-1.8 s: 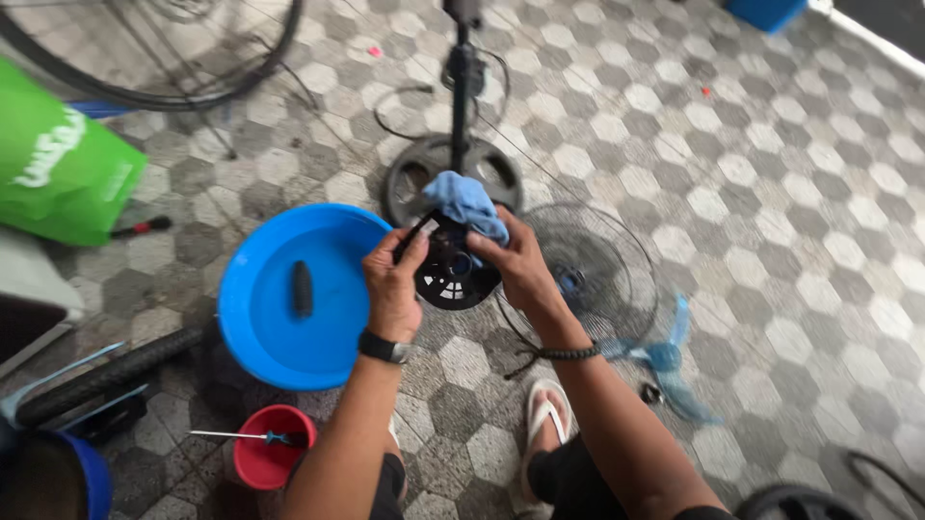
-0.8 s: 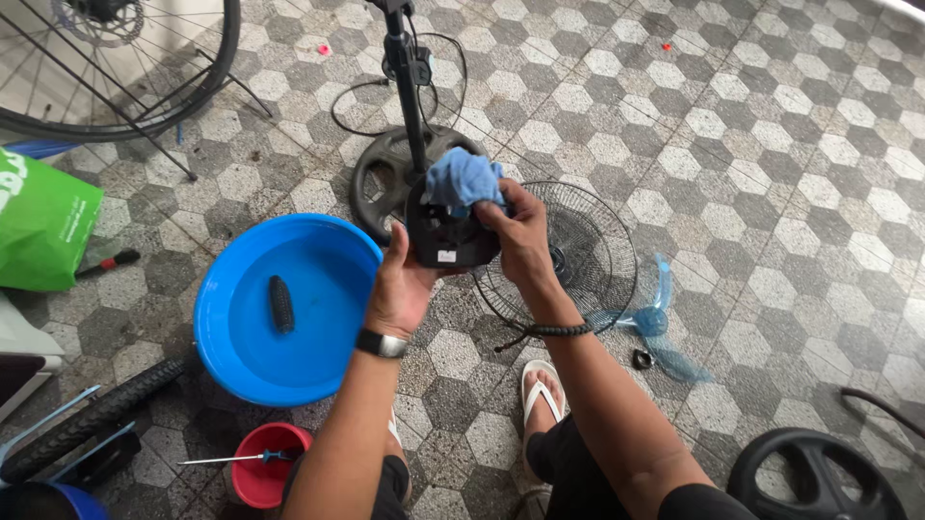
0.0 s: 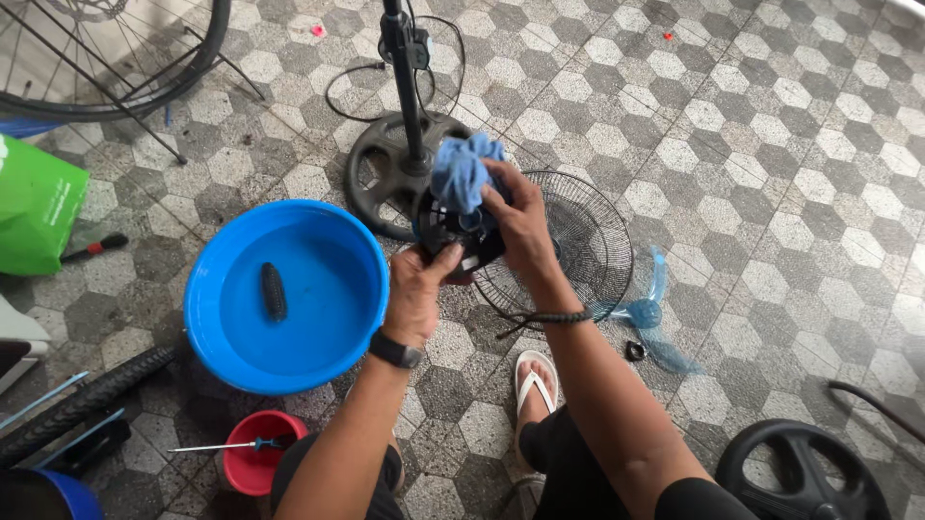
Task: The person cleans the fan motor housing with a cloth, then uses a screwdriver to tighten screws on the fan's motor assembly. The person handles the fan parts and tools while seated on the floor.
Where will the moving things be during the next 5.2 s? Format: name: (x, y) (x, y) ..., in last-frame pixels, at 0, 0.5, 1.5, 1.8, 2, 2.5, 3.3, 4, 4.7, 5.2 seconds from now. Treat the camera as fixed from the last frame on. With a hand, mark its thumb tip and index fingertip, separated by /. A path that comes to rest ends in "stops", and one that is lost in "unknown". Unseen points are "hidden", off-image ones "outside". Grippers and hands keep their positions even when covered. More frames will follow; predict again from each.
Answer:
black round motor cover: (454, 231) (461, 261) (450, 200) (428, 190) (416, 199) (406, 222) (413, 238) (406, 222) (390, 204) (369, 212)
blue cloth: (464, 170) (452, 193) (523, 154) (490, 159) (462, 177) (484, 174) (428, 229) (434, 223) (400, 318) (416, 245)
left hand: (455, 247)/(463, 241) (437, 218)/(442, 214) (418, 222)/(424, 210) (399, 208)/(409, 194) (373, 205)/(428, 206) (351, 208)/(396, 186) (371, 211)/(404, 190) (398, 224)/(400, 186) (337, 195)/(377, 173) (346, 236)/(351, 196)
right hand: (483, 188)/(477, 167) (475, 210)/(475, 191) (538, 152)/(525, 177) (485, 199)/(493, 166) (472, 199)/(469, 192) (479, 230)/(473, 210) (440, 264)/(446, 256) (424, 259)/(435, 254) (436, 324)/(421, 306) (411, 279)/(407, 243)

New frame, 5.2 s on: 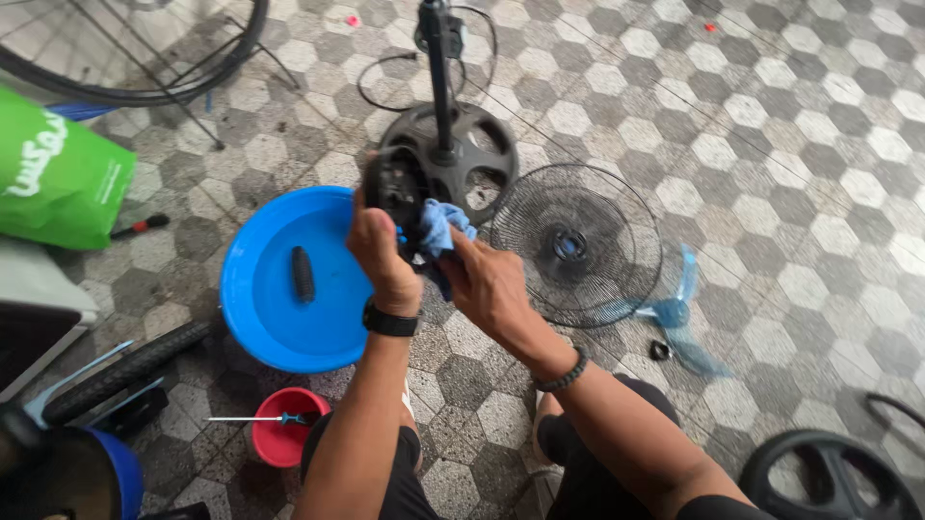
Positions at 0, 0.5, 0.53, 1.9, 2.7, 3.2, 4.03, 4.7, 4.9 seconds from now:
black round motor cover: (396, 196) (408, 200) (405, 197) (446, 216) (442, 250) (528, 289) (497, 354) (524, 292) (465, 230)
blue cloth: (441, 231) (436, 254) (434, 254) (479, 225) (536, 222) (543, 262) (550, 267) stops
left hand: (373, 219)/(378, 180) (382, 204)/(391, 232) (380, 203)/(389, 231) (425, 221)/(439, 184) (418, 217)/(437, 227) (517, 252)/(529, 265) (480, 321)/(492, 327) (507, 285)/(515, 270) (423, 232)/(454, 241)
right hand: (435, 266)/(432, 229) (441, 269)/(439, 259) (438, 270)/(435, 261) (463, 239)/(468, 213) (548, 235)/(547, 220) (547, 308)/(550, 284) (645, 425)/(647, 423) (558, 330)/(563, 271) (451, 276)/(446, 225)

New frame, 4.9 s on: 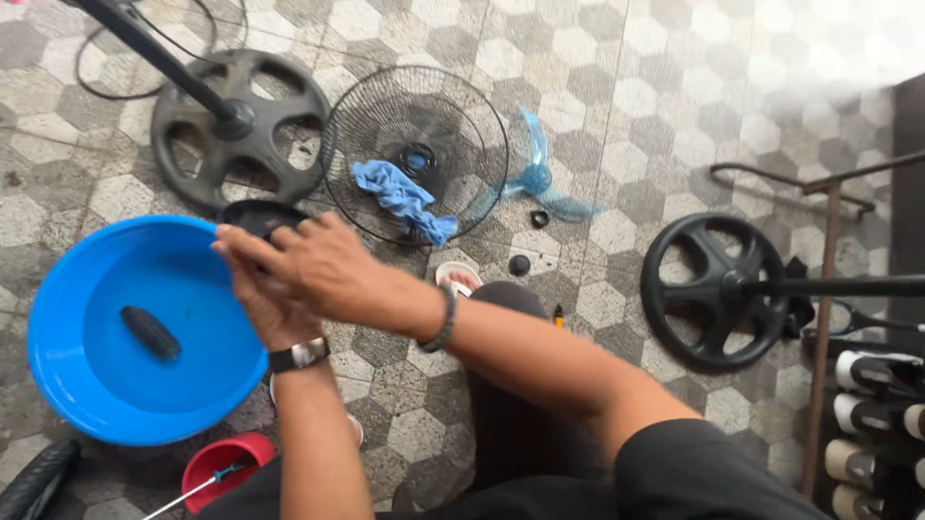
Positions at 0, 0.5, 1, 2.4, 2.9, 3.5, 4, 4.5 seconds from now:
black round motor cover: (260, 221) (274, 170) (309, 125) (373, 79) (324, 93) (309, 103) (295, 149) (155, 219)
blue plastic basin: (150, 329) (181, 319) (160, 343) (58, 315) stops
black fan stand with motor: (228, 116) (228, 116) (228, 116) (228, 116) (228, 116) (210, 126) (268, 200) (265, 284)
round wire fan grille: (416, 155) (416, 155) (416, 155) (444, 159) (475, 143) stops
left hand: (213, 246)/(260, 236) (286, 317)/(319, 307) (283, 338)/(290, 320) (395, 201)/(402, 221) (131, 0)/outside (172, 62)/(145, 80) (275, 180)/(241, 189) (56, 245)/(7, 199)
right hand: (271, 278)/(220, 232) (298, 183)/(278, 111) (335, 147)/(350, 83) (401, 109)/(410, 66) (360, 124)/(361, 87) (353, 134)/(354, 91) (348, 180)/(332, 119) (232, 238)/(195, 173)

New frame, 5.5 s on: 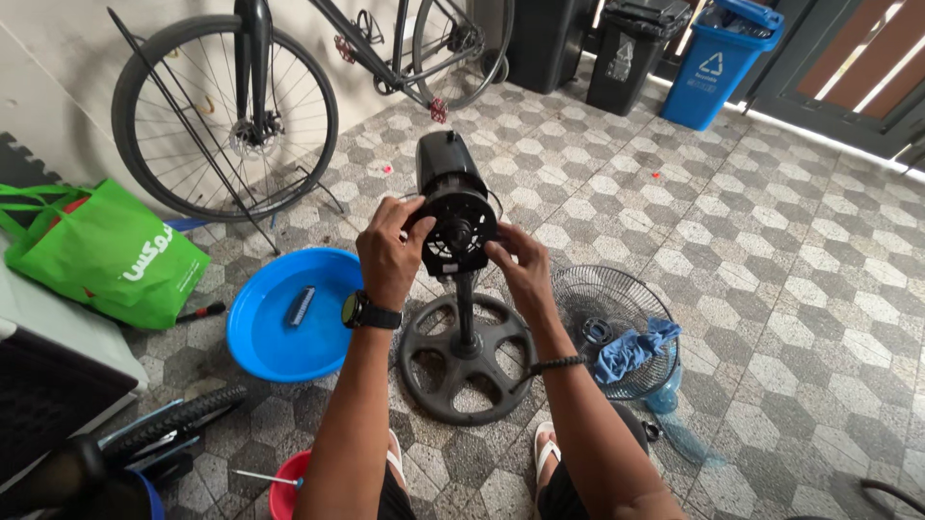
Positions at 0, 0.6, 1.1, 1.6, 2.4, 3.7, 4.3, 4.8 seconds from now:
black round motor cover: (457, 231) (451, 215) (453, 210) (450, 208) (451, 206) (450, 206) (450, 207) (432, 221)
left hand: (431, 220)/(419, 201) (428, 207)/(418, 186) (427, 201)/(415, 188) (423, 199)/(411, 185) (430, 220)/(417, 216) (426, 215)/(427, 202) (434, 223)/(430, 209) (427, 294)/(410, 276)
right hand: (487, 247)/(492, 227) (482, 225)/(483, 199) (479, 206)/(481, 187) (482, 201)/(480, 188) (473, 215)/(478, 193) (482, 205)/(483, 190) (473, 226)/(482, 200) (610, 307)/(610, 298)

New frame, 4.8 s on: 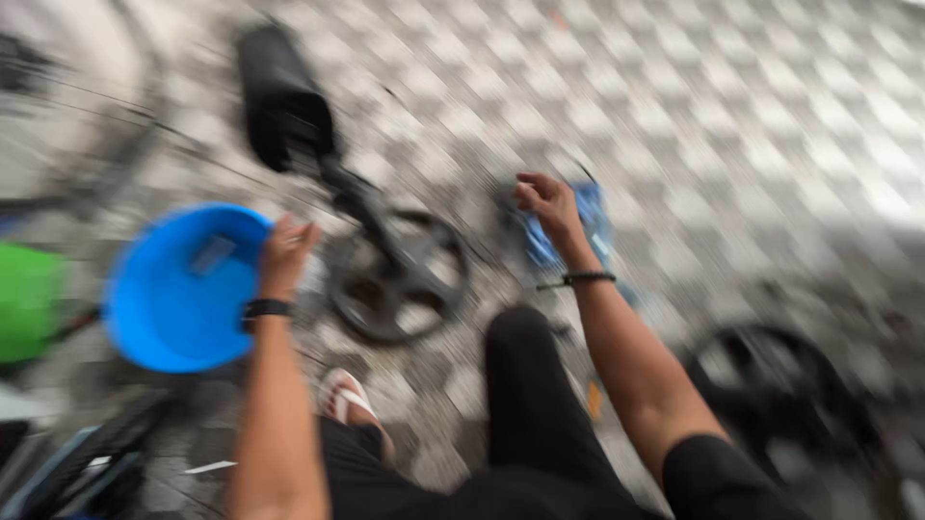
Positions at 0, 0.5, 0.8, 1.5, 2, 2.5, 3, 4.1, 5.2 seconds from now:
blue-handled screwdriver: (211, 467) (211, 467) (211, 467) (211, 467) (211, 467) (256, 466) (280, 340) (615, 376) (615, 362)
left hand: (315, 224)/(292, 207) (594, 276)/(583, 263) (611, 328)/(599, 320) (525, 235)/(523, 227) (232, 348)/(237, 338) (204, 474)/(202, 475) (242, 337)/(230, 345) (565, 292)/(561, 293) (555, 288)/(551, 303)
right hand: (521, 188)/(520, 177) (627, 356)/(627, 358) (603, 392)/(602, 393) (523, 239)/(517, 236) (301, 321)/(299, 318) (312, 295)/(313, 294) (383, 307)/(353, 267) (617, 391)/(625, 387) (620, 382)/(627, 372)

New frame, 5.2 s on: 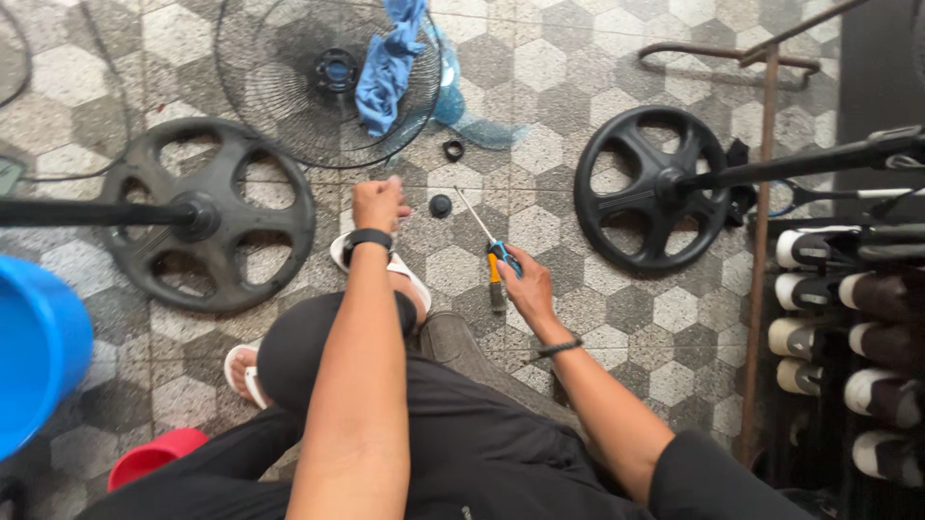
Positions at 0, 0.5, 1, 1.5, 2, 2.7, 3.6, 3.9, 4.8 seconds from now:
blue-handled screwdriver: (490, 240) (477, 253) (375, 264) outside outside outside outside outside outside
left hand: (396, 175)/(401, 193) (388, 169)/(395, 175) (186, 159)/(189, 150) outside outside outside outside outside outside
right hand: (499, 262)/(505, 244) (500, 286)/(501, 250) (422, 295)/(408, 240) (122, 423)/(74, 362) (133, 398)/(79, 334) (177, 396)/(148, 346) (169, 453)/(83, 409) outside outside

